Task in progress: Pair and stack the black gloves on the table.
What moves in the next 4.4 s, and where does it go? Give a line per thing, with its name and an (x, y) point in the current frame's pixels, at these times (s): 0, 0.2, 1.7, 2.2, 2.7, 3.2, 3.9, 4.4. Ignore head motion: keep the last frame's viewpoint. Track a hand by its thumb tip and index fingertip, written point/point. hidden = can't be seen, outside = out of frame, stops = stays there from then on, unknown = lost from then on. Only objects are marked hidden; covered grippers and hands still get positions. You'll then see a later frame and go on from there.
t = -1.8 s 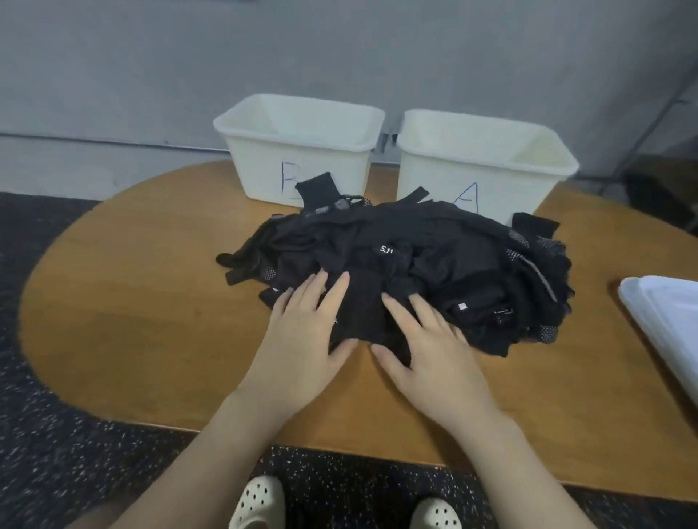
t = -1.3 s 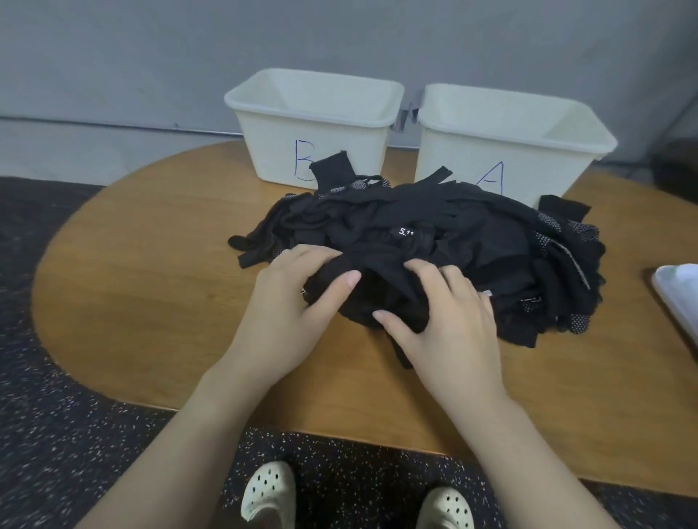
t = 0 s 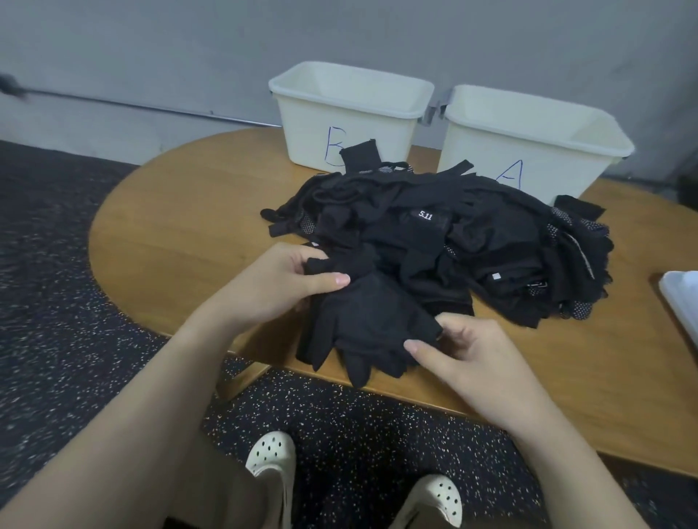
black fingerless glove: (365, 319) (350, 328) (353, 330) (350, 331) (353, 328) (326, 344) (311, 342) (311, 346)
black fingerless glove: (431, 260) (431, 260) (417, 259) (421, 247) (438, 277) (390, 294) (362, 315) (360, 326)
left hand: (345, 277)/(343, 289) (338, 288)/(338, 292) (333, 277)/(329, 261) (335, 283)/(329, 271) (346, 241)/(360, 253) (363, 269)/(373, 258) (326, 276)/(330, 289) (317, 291)/(311, 305)
right hand: (403, 345)/(424, 361) (415, 347)/(429, 359) (422, 230)/(440, 231) (451, 227)/(462, 243) (472, 240)/(467, 249) (417, 247)/(414, 251) (369, 268)/(376, 282) (373, 293)/(383, 299)

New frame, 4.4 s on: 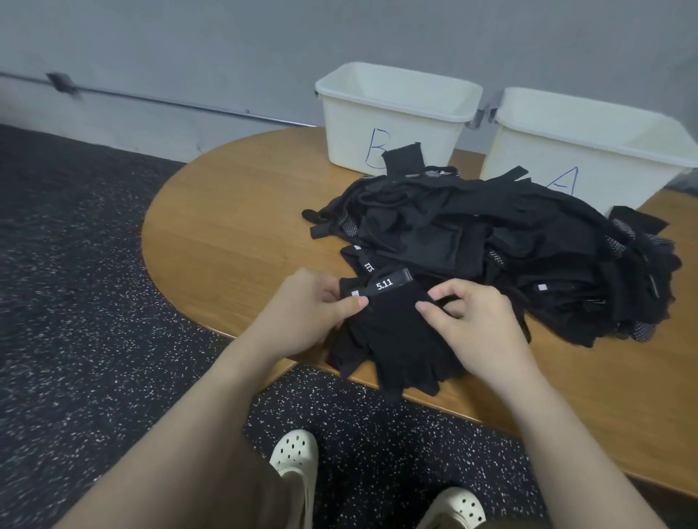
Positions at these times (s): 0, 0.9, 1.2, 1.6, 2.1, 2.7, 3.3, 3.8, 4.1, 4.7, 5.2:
black fingerless glove: (349, 349) (344, 351) (338, 354) (338, 351) (332, 350) (338, 353) (345, 356) (274, 328) (249, 298) (237, 279) (227, 263)
black fingerless glove: (401, 333) (388, 328) (382, 319) (385, 321) (385, 324) (381, 322) (380, 324) (314, 303) (279, 274) (272, 242) (267, 240)
left hand: (362, 296)/(356, 310) (353, 286)/(347, 281) (349, 285)/(345, 278) (350, 285)/(346, 280) (347, 287)/(344, 283) (351, 287)/(343, 286) (365, 299)/(344, 284) (296, 272)/(284, 268) (252, 243)/(244, 226) (266, 247)/(261, 214) (357, 257)/(357, 225)
right hand: (418, 301)/(429, 307) (421, 326)/(434, 308) (377, 390)/(383, 348) (393, 369)/(400, 366) (385, 385)/(386, 392) (358, 342)/(367, 292) (377, 359)/(402, 301) (328, 331)/(324, 290) (292, 301)/(291, 266) (282, 273)/(280, 236) (399, 263)/(399, 238)

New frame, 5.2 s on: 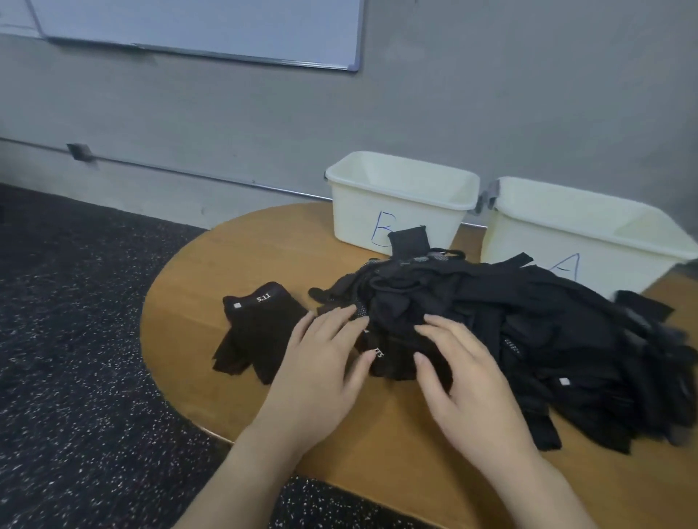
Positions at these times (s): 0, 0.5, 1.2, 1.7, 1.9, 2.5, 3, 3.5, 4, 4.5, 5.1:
black fingerless glove: (398, 349) (436, 353) (414, 344) (381, 332) (376, 344) (406, 364) (432, 391) (460, 417) (493, 445) (438, 427) (418, 452)
left hand: (371, 348)/(369, 312) (404, 343)/(400, 298) (381, 331)/(384, 322) (350, 316)/(351, 306) (332, 316)/(333, 315) (410, 367)/(418, 352) (409, 337)/(421, 306) (444, 337)/(438, 308) (455, 327)/(448, 335) (432, 367)/(423, 387) (426, 402)/(420, 382)
right hand: (417, 357)/(414, 328) (460, 373)/(459, 344) (407, 360)/(415, 330) (392, 344)/(392, 316) (403, 346)/(387, 329) (403, 322)/(395, 326) (457, 350)/(443, 343) (500, 379)/(484, 370) (547, 404)/(523, 395) (461, 411)/(457, 384) (448, 399)/(436, 392)

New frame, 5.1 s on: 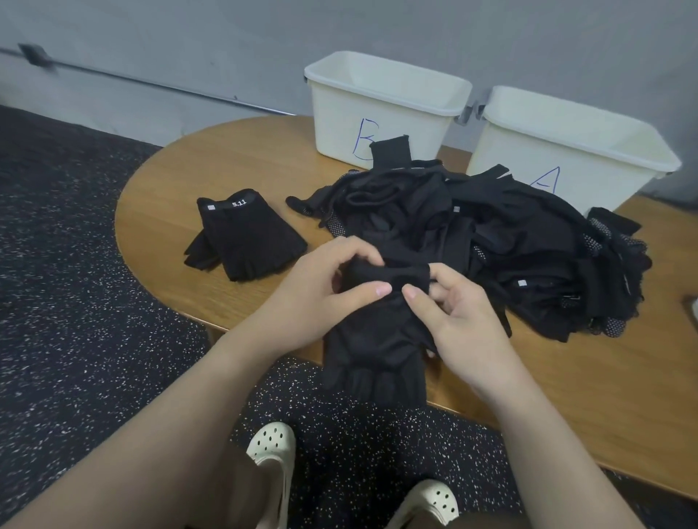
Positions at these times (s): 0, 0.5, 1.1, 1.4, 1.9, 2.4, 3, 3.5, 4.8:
black fingerless glove: (376, 333) (372, 327) (373, 328) (364, 326) (364, 330) (366, 336) (367, 346) stops
black fingerless glove: hidden hidden hidden hidden hidden (429, 295) (415, 264) (419, 257) (382, 245)
left hand: (385, 287)/(382, 271) (366, 265)/(350, 276) (366, 260)/(351, 279) (346, 255)/(331, 274) (356, 282)/(364, 265) (367, 328)/(378, 275) (391, 259)/(398, 245) (389, 252)/(394, 245) (340, 218)/(352, 236)
right hand: (407, 287)/(397, 281) (392, 308)/(394, 305) (382, 316)/(395, 285) (388, 316)/(398, 309) (391, 315)/(393, 297) (375, 350)/(376, 295) (437, 280)/(435, 244) (458, 250)/(448, 241) (440, 243)/(429, 244)

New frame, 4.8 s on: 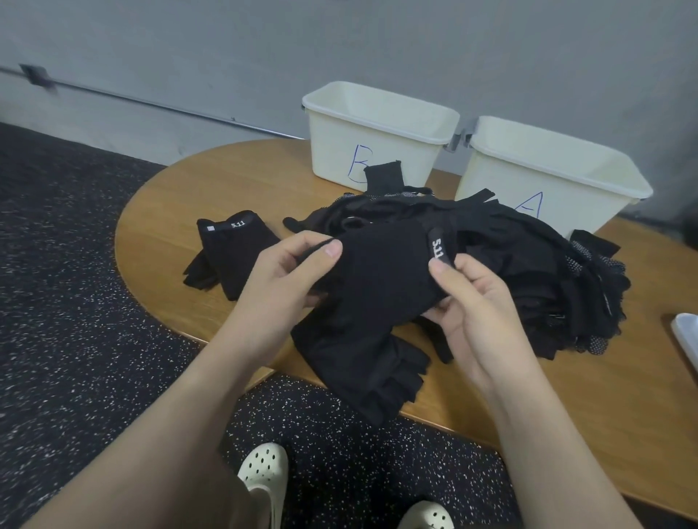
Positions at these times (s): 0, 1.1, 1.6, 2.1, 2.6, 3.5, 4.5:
black fingerless glove: (362, 365) (362, 365) (362, 365) (376, 392) hidden hidden (393, 362)
black fingerless glove: (376, 267) (373, 395) (369, 349) (364, 346) (340, 343) (343, 353) (386, 331)
left hand: (337, 242)/(348, 258) (361, 335)/(334, 348) (337, 304)/(316, 323) (336, 309)/(328, 295) (337, 311)/(318, 315) (345, 315)/(316, 319) (354, 288)/(333, 234)
right hand: (431, 266)/(421, 267) (393, 374)/(394, 377) (394, 319)/(429, 338) (390, 315)/(398, 308) (333, 354)/(345, 303) (314, 390)/(357, 318) (404, 293)/(389, 280)

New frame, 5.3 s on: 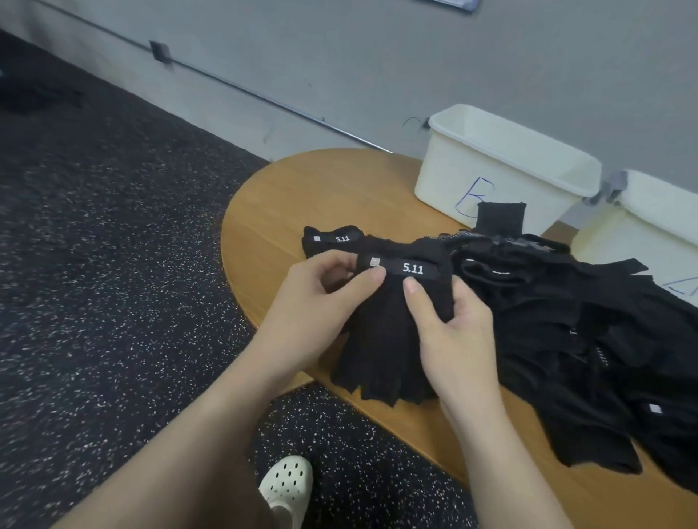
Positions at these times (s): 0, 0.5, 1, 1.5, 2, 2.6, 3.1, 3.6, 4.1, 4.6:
black fingerless glove: (390, 349) (354, 280) (350, 278) hidden hidden hidden hidden hidden hidden hidden
black fingerless glove: (393, 322) (353, 269) (348, 268) (338, 270) (353, 275) stops
black fingerless glove: (478, 342) (478, 342) (478, 342) (478, 342) (478, 342) (506, 363) (488, 356) (498, 347) (472, 361) (438, 387)
left hand: (376, 271)/(380, 271) (324, 232)/(321, 226) (320, 238)/(311, 209) (330, 264)/(320, 222) (345, 274)/(341, 232) (489, 354)/(485, 330) (455, 355)/(468, 335) (502, 335)/(506, 337) (465, 299)/(476, 328) (451, 365)/(440, 314)
right hand: (411, 281)/(407, 274) (369, 224)/(372, 228) (367, 227)/(365, 215) (342, 277)/(343, 244) (370, 340)/(362, 300) (575, 413)/(575, 388) (571, 392)/(565, 376) (531, 385)/(561, 342) (574, 374)/(601, 402) (562, 406)/(568, 424)

